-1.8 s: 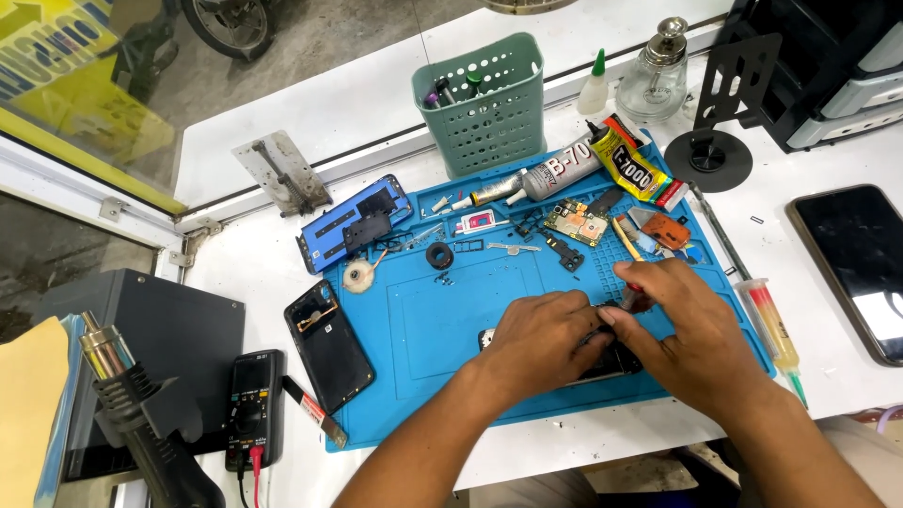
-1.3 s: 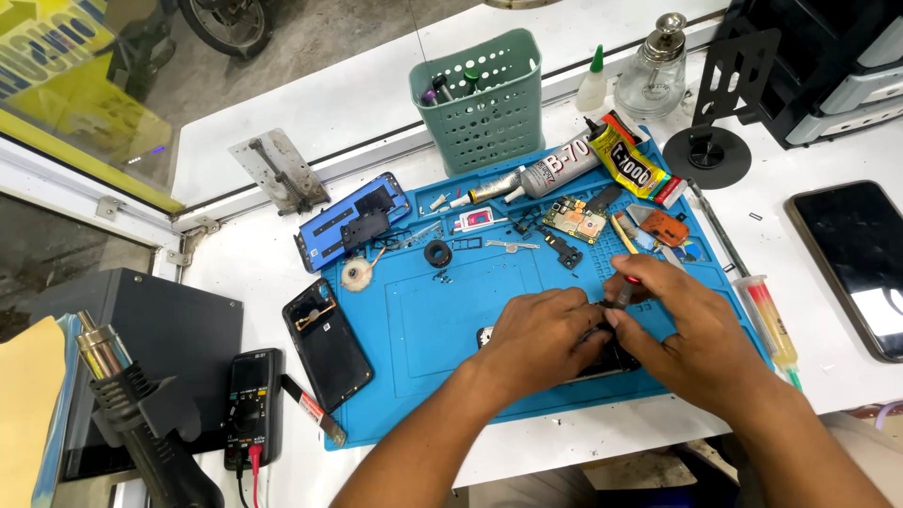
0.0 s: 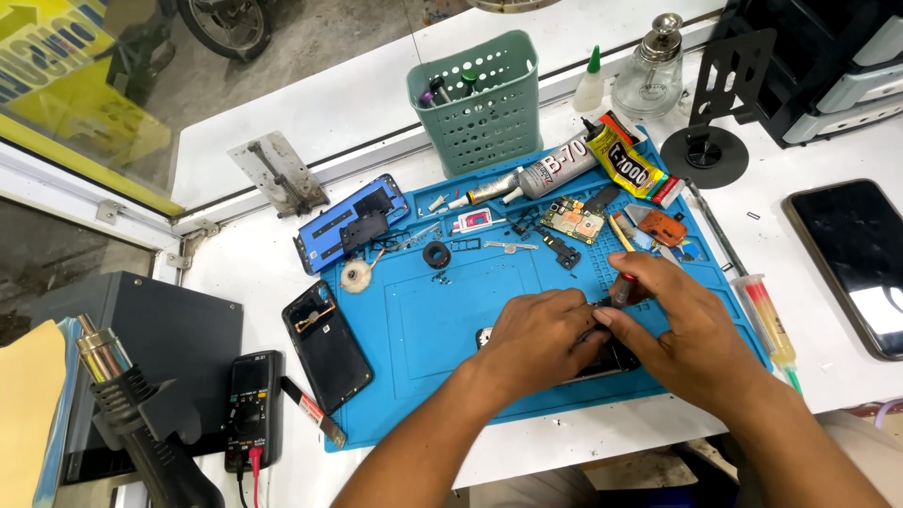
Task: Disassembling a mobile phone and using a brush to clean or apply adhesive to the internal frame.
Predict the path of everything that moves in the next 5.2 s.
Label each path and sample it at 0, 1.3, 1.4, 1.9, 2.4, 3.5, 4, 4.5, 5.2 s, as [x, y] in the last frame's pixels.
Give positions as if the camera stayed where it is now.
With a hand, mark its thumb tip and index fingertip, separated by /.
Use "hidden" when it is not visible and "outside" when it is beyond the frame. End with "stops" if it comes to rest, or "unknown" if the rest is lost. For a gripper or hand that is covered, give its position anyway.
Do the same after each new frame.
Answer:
right hand: [604, 321]/[611, 260] [612, 317]/[611, 270] [612, 315]/[613, 270] [616, 313]/[626, 269] [616, 314]/[621, 273] [604, 322]/[616, 271] [616, 320]/[620, 261] [623, 313]/[622, 258] [611, 318]/[618, 264]

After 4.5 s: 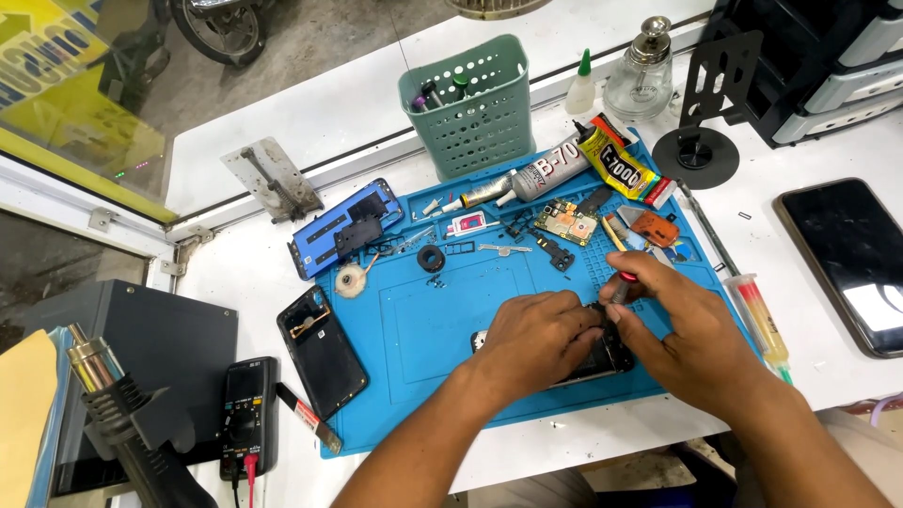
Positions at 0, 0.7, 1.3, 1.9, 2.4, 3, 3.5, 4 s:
red-capped precision screwdriver: [622, 286] [620, 290] [615, 296] [616, 291] [626, 287] [631, 285] [662, 277] [670, 273]
left hand: [597, 333]/[594, 325] [596, 332]/[593, 325] [598, 332]/[587, 329] [600, 329]/[588, 328] [603, 336]/[599, 320] [602, 331]/[597, 326] [590, 311]/[588, 307] [486, 246]/[492, 247]
right hand: [616, 314]/[614, 260] [605, 320]/[610, 266] [604, 325]/[599, 273] [606, 317]/[606, 266] [618, 317]/[620, 259] [623, 315]/[626, 257] [641, 304]/[673, 239] [649, 298]/[682, 238]

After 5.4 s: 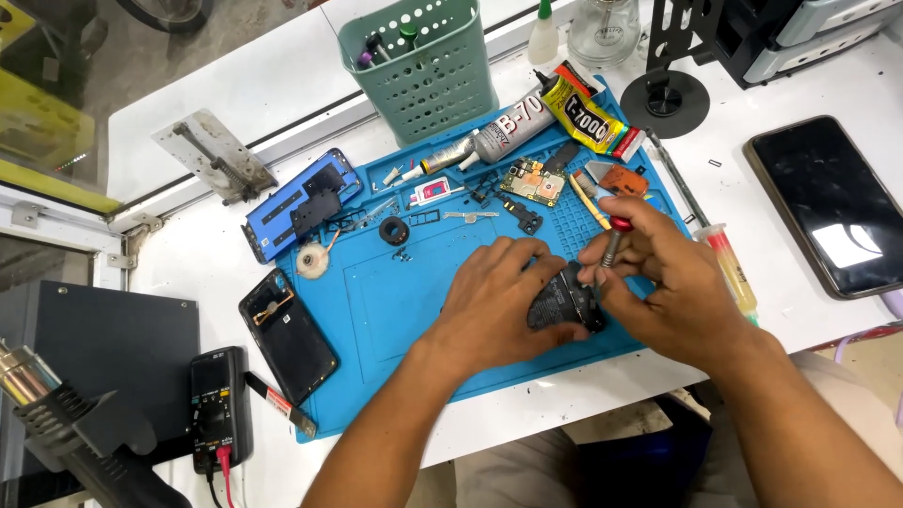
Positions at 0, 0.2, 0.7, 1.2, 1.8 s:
red-capped precision screwdriver: [612, 246] [607, 253] [606, 257] [602, 280] [598, 297]
right hand: [596, 278]/[604, 210] [594, 285]/[591, 217] [596, 286]/[589, 221] [592, 304]/[583, 267] [596, 325]/[576, 291]

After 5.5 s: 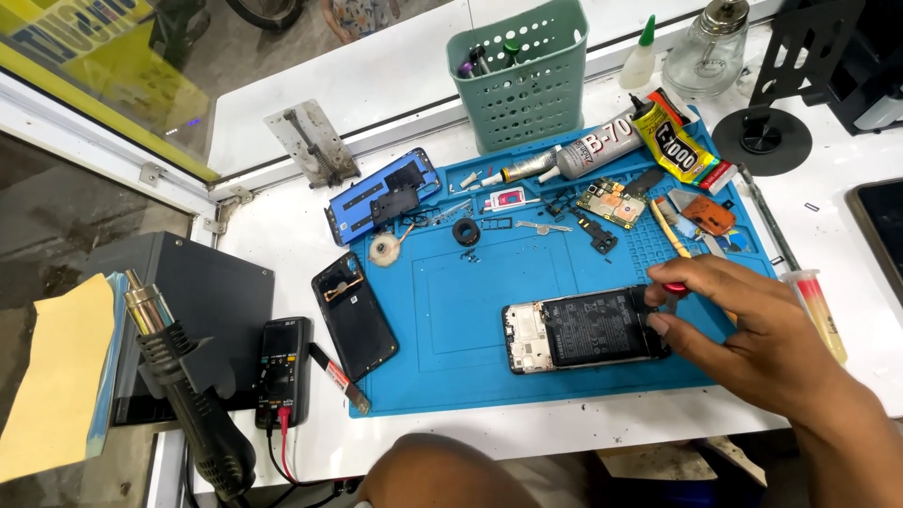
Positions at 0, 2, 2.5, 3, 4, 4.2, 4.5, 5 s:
red-capped precision screwdriver: [672, 295] [673, 294] [673, 293] [668, 296] [698, 301] [698, 301] [692, 298] [688, 297]
right hand: [658, 321]/[654, 274] [660, 323]/[658, 272] [658, 322]/[655, 273] [654, 321]/[651, 278] [682, 329]/[684, 286] [684, 324]/[681, 287] [674, 328]/[676, 281] [671, 327]/[672, 282]

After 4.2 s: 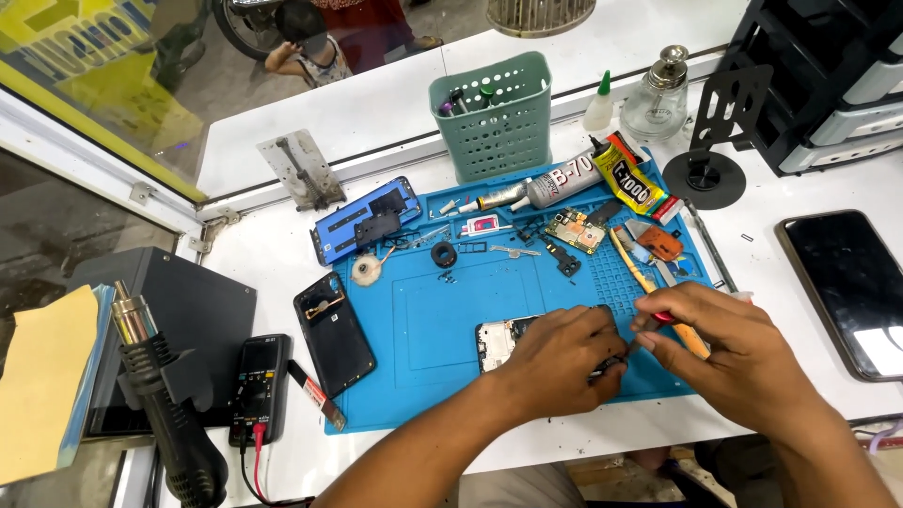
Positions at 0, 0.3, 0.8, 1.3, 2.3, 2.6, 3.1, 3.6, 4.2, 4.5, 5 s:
red-capped precision screwdriver: [653, 320] [648, 318] [645, 317] [649, 321] [643, 326] [643, 324] [645, 325] [638, 327] [635, 331] [647, 329] [659, 327]
right hand: [642, 341]/[638, 307] [634, 345]/[634, 302] [631, 345]/[630, 303] [639, 344]/[633, 306] [635, 345]/[627, 312] [638, 345]/[632, 308] [639, 349]/[633, 307] [629, 352]/[626, 312] [622, 359]/[626, 314] [637, 351]/[636, 313] [642, 350]/[652, 301]

